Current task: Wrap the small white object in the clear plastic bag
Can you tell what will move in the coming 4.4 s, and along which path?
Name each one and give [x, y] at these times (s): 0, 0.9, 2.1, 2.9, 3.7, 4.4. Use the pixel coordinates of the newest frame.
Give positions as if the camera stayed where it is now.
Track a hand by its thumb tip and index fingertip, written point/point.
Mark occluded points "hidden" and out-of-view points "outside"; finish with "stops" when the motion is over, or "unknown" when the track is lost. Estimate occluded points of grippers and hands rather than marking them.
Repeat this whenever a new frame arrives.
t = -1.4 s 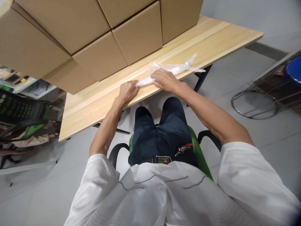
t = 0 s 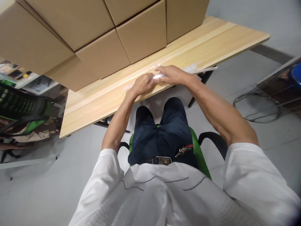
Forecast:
clear plastic bag with small white object inside: [159, 77] [157, 76] [156, 77] [149, 93] [144, 100] [141, 99]
left hand: [155, 79]/[154, 81] [153, 72]/[152, 76] [155, 80]/[153, 77] [154, 98]/[156, 103] [150, 108]/[155, 114] [151, 102]/[156, 100]
right hand: [156, 80]/[153, 71] [160, 75]/[154, 74] [157, 77]/[155, 75] [146, 87]/[145, 89] [140, 102]/[149, 105] [142, 105]/[150, 107]

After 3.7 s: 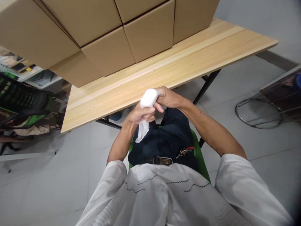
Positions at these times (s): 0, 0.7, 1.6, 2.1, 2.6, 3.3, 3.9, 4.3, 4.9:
clear plastic bag with small white object inside: [149, 99] [145, 98] [151, 98] [152, 98] [155, 98] [156, 116] [160, 112] [151, 105] [155, 108]
left hand: [156, 107]/[159, 114] [155, 101]/[160, 100] [154, 103]/[150, 109] [156, 106]/[151, 107] [153, 106]/[153, 104] [158, 110]/[155, 114] [162, 115]/[154, 116] [160, 106]/[146, 114] [161, 110]/[149, 117]
right hand: [145, 101]/[153, 105] [145, 105]/[153, 107] [154, 107]/[157, 108] [158, 104]/[162, 107] [154, 110]/[157, 112] [156, 107]/[152, 111] [155, 101]/[156, 108] unknown

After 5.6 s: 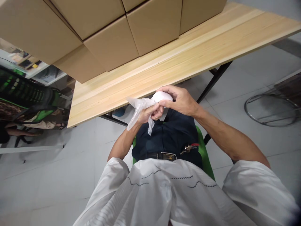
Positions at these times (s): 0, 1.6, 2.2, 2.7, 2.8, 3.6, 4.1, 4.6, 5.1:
clear plastic bag with small white object inside: [159, 99] [158, 103] [150, 98] [157, 102] [157, 103] [157, 102] [159, 105] [157, 104] [162, 105]
left hand: [162, 102]/[158, 112] [153, 100]/[149, 105] [142, 88]/[145, 102] [152, 94]/[149, 109] [152, 96]/[149, 109] [155, 95]/[151, 107] [162, 98]/[155, 110] [160, 96]/[156, 112] [160, 103]/[154, 113]
right hand: [156, 103]/[154, 94] [156, 110]/[151, 98] [156, 101]/[152, 86] [153, 102]/[150, 91] [156, 98]/[151, 95] [155, 107]/[150, 94] [152, 108]/[155, 101] [160, 101]/[158, 105] [167, 95]/[162, 104]

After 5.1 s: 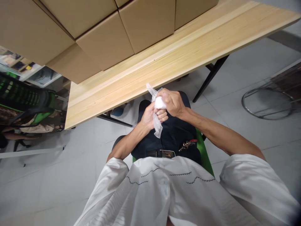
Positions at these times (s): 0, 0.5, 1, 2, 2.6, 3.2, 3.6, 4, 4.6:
clear plastic bag with small white object inside: [159, 103] [158, 102] [152, 99] [141, 78] [140, 81] [137, 80] [139, 81] [138, 81] [145, 79]
left hand: [157, 101]/[151, 112] [153, 101]/[148, 112] [148, 91]/[144, 108] [137, 82]/[136, 82] [131, 85]/[134, 71] [131, 80]/[136, 71] [134, 84]/[137, 78] [133, 83]/[137, 82] [129, 87]/[129, 90]
right hand: [162, 93]/[158, 102] [166, 84]/[159, 95] [150, 109]/[149, 95] [160, 93]/[157, 95] [159, 83]/[156, 83] [137, 96]/[134, 90] [144, 80]/[139, 80] [138, 78]/[129, 74] unknown

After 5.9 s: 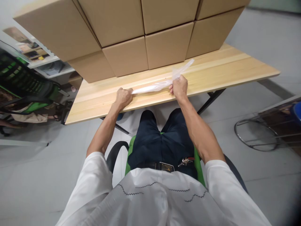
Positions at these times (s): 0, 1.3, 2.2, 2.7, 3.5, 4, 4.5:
left hand: [130, 95]/[131, 94] [153, 90]/[152, 93] [151, 88]/[150, 84] stops
right hand: [170, 78]/[172, 80] [162, 86]/[160, 86] [155, 86]/[153, 86] stops

